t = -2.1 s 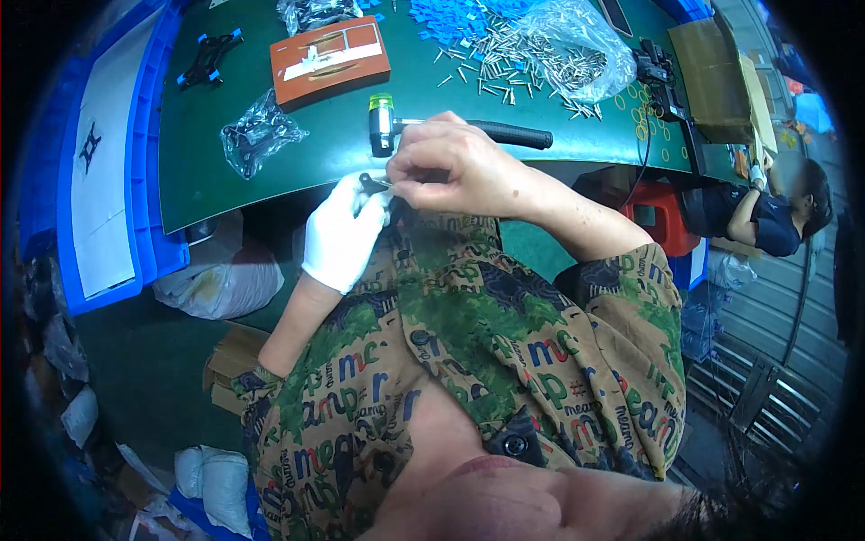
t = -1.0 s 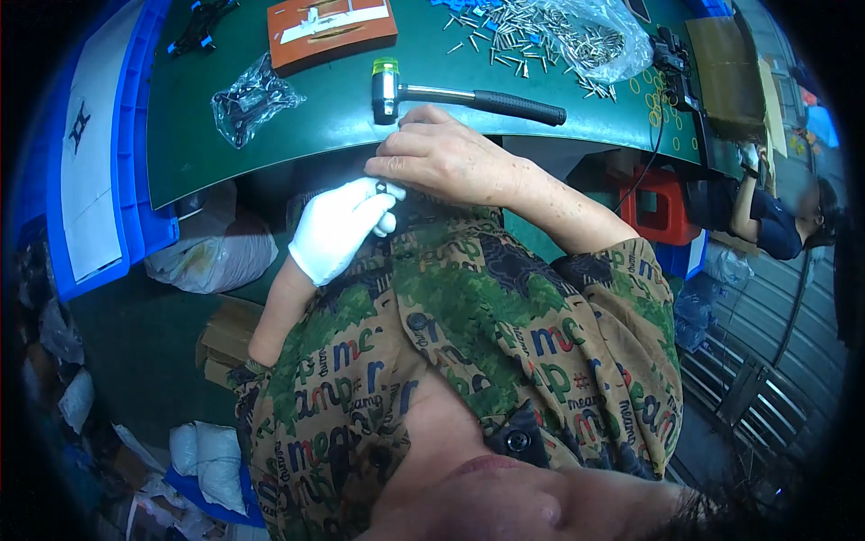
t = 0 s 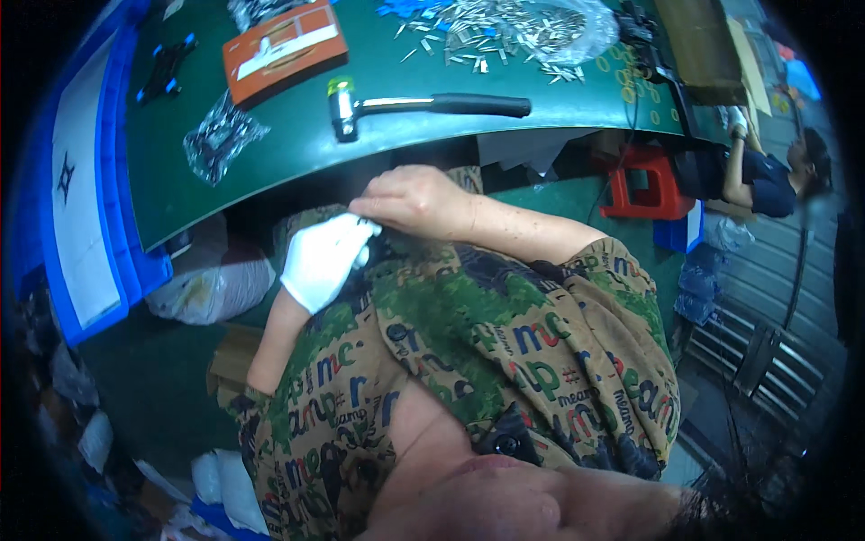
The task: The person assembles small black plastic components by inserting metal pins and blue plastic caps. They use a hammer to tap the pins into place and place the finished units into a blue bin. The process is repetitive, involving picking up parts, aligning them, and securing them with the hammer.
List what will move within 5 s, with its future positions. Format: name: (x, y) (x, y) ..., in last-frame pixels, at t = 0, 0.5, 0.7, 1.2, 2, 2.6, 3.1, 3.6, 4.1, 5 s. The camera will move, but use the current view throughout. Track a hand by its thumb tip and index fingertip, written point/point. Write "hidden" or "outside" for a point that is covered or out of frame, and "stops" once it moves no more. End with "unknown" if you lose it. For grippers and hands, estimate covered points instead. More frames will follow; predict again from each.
black X-shaped plastic frame: (376, 249) (376, 250) (373, 249) (378, 248) (386, 256) (390, 260) (397, 267) (358, 272) (307, 218) (353, 210)
left hand: (363, 234)/(369, 233) (366, 238)/(378, 235) (362, 241)/(378, 231) (368, 242)/(379, 237) (381, 241)/(385, 241) (381, 243)/(386, 244) (388, 253)/(395, 251) (367, 248)/(385, 256) (290, 231)/(297, 191) (336, 199)/(349, 186)
right hand: (376, 215)/(359, 208) (498, 38)/(493, 24) (495, 38)/(488, 26) (478, 35)/(474, 22) (389, 223)/(373, 220) (387, 227)/(374, 222) (387, 242)/(381, 237) (373, 254)/(360, 236) (423, 53)/(413, 42) (423, 53)/(416, 42)

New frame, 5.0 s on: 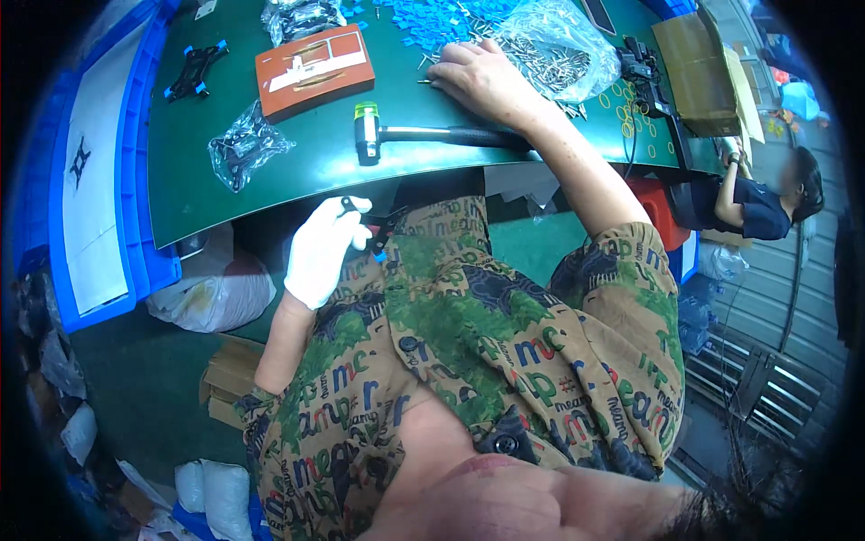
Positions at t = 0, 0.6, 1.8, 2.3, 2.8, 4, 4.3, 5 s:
black X-shaped plastic frame: (368, 229) (381, 217) (384, 258) (386, 275) (381, 274) (384, 275) (386, 273) (394, 277)
small metal pin: (424, 83) (375, 192) (373, 225) (375, 241) hidden hidden hidden hidden
left hand: (352, 217)/(365, 206) (368, 207)/(368, 198) (374, 240)/(383, 238) (379, 255)/(386, 257) (369, 248)/(380, 257) (376, 249)/(384, 255) (379, 259)/(387, 255) (387, 259)/(391, 259)
right hand: (441, 85)/(434, 74) (392, 199)/(390, 191) (390, 219)/(368, 210) (390, 232)/(369, 225) (426, 154)/(411, 141) (453, 62)/(452, 50) (399, 222)/(391, 212) (397, 243)/(405, 233)

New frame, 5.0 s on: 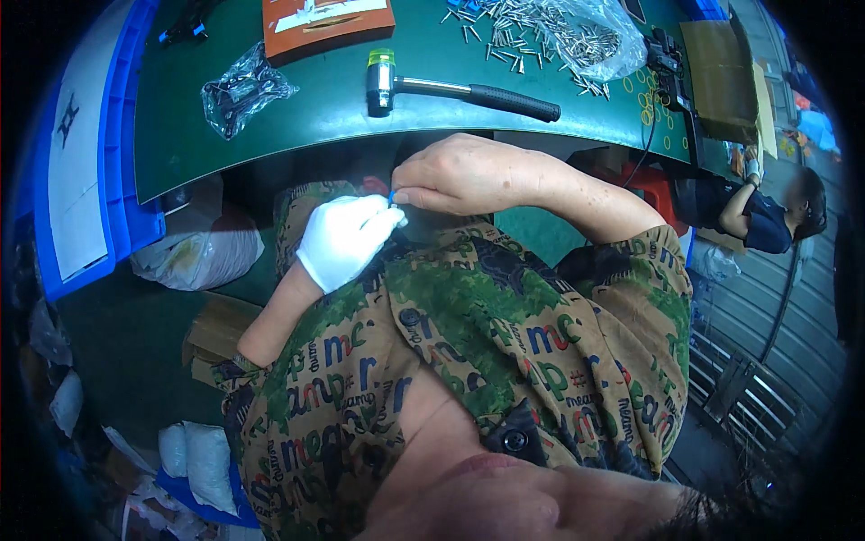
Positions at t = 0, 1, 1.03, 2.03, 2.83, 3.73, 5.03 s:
black X-shaped plastic frame: (395, 239) (404, 242) (401, 243) (369, 184) (380, 184) (392, 200) (387, 231)
small metal pin: hidden hidden hidden hidden (475, 54) (375, 161) hidden
small blue plastic cap: hidden hidden hidden (404, 205) (416, 207) (408, 230) hidden
small blue plastic cap: (392, 197) (400, 207) (399, 210) (341, 223) (357, 228) hidden hidden
left hand: (389, 220)/(392, 220) (398, 225)/(403, 230) (398, 226)/(403, 232) (355, 172)/(362, 145) (366, 176)/(369, 148) (389, 176)/(396, 189) (377, 211)/(386, 206)
right hand: (403, 204)/(411, 194) (406, 213)/(431, 213) (405, 216)/(435, 217) (494, 58)/(488, 42) (489, 58)/(488, 47) (388, 168)/(374, 154) (441, 74)/(433, 57)

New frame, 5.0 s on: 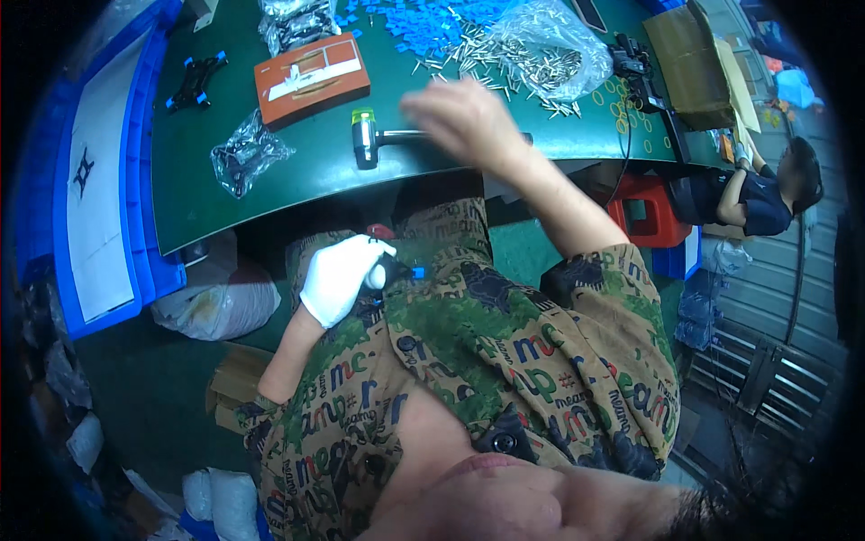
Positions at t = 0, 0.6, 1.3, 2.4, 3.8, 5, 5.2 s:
black X-shaped plastic frame: (388, 272) (390, 271) (399, 272) (404, 281) (299, 220) (304, 62) (290, 67)
mallet with yellow tip and black handle: (437, 138) (437, 138) (437, 138) (437, 138) (434, 136) (390, 40) (419, 29)
small blue plastic cap: hidden hidden (385, 221) hidden (266, 213) hidden hidden
left hand: (377, 255)/(385, 250) (376, 257)/(390, 249) (384, 260)/(395, 254) (396, 272)/(404, 267) (292, 224)/(300, 199) (296, 65)/(299, 64) (286, 67)/(290, 48)
right hand: (418, 124)/(409, 109) (407, 46)/(396, 36) (392, 228)/(377, 222) (393, 253)/(394, 244) (423, 148)/(424, 120) (378, 49)/(370, 15) (407, 33)/(398, 7)

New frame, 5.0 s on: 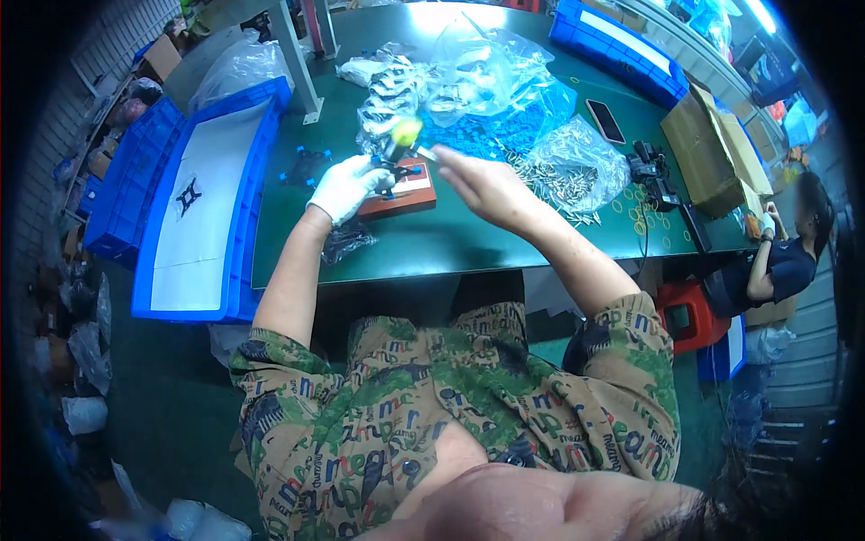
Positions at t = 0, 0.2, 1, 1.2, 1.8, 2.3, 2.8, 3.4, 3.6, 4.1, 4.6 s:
black X-shaped plastic frame: (389, 173) (379, 176) (389, 174) (393, 174) (373, 173) (289, 210) stops
black X-shaped plastic frame: (346, 239) (346, 239) (346, 239) (346, 239) (346, 239) (346, 239) (334, 247) (341, 280) (345, 299) (382, 310) (367, 246)
mallet with yellow tip and black handle: (453, 165) (473, 157) (468, 177) (460, 169) (464, 152) (491, 241) (491, 228) stops
small clear plastic bag: (347, 239) (347, 239) (347, 239) (347, 239) (347, 239) (347, 239) (338, 244) (342, 276) (345, 295) (396, 284) (465, 58)
left hand: (383, 174)/(384, 173) (376, 174)/(379, 159) (384, 173)/(374, 168) (382, 174)/(372, 172) (364, 169)/(353, 153) (282, 201)/(270, 187) (337, 254)/(331, 251) (347, 294)/(345, 289) (340, 316)/(330, 304) (353, 311)/(360, 294) (368, 264)/(364, 240)
right hand: (444, 171)/(439, 144) (464, 161)/(458, 138) (460, 180)/(456, 157) (446, 165)/(442, 138) (458, 159)/(453, 136) (483, 247)/(479, 232) (402, 267)/(395, 253) (364, 279)/(351, 293) (369, 295)/(360, 306) (407, 278)/(410, 299) (479, 96)/(474, 91)

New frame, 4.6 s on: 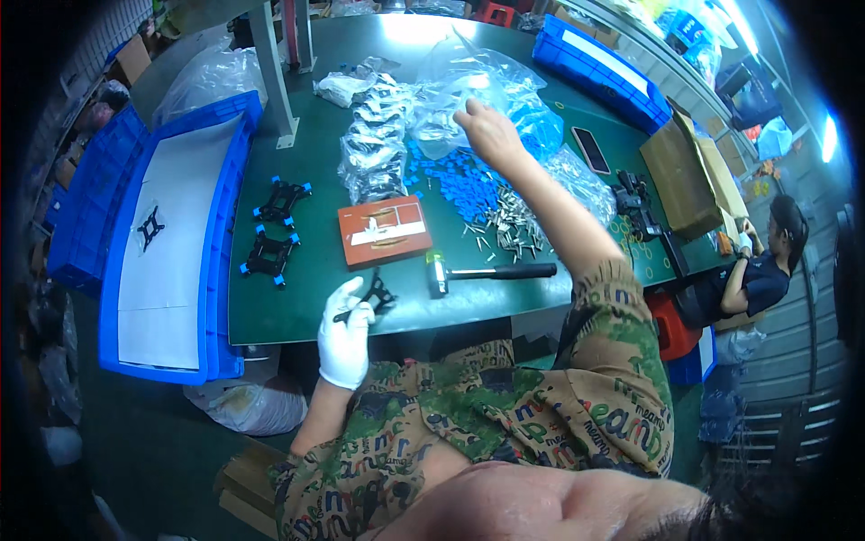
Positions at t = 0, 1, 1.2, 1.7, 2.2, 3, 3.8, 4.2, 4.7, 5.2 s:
black X-shaped plastic frame: (368, 302) (424, 353) (421, 350) (422, 347) (422, 348) (433, 381) (428, 390) stops
small metal pin: hidden hidden (481, 248) (435, 333) (425, 334) (427, 358) hidden hidden hidden hidden
small blue plastic cap: hidden hidden hidden hidden hidden hidden hidden hidden (464, 236) (425, 370)
left hand: (362, 309)/(357, 283) (420, 346)/(421, 323) (417, 345)/(421, 325) (421, 341)/(420, 328) (425, 344)/(419, 334) (430, 369)/(436, 376) (411, 392)/(425, 378) (420, 387)/(426, 380) (419, 387)/(426, 382) (426, 383)/(421, 383)
right hand: (472, 126)/(467, 121) (504, 256)/(491, 247) (496, 253)/(488, 245) (448, 336)/(445, 330) (432, 340)/(433, 335) (434, 356)/(426, 347) (485, 214)/(485, 207) (479, 214)/(482, 206) (469, 249)/(464, 239) (432, 378)/(435, 365)

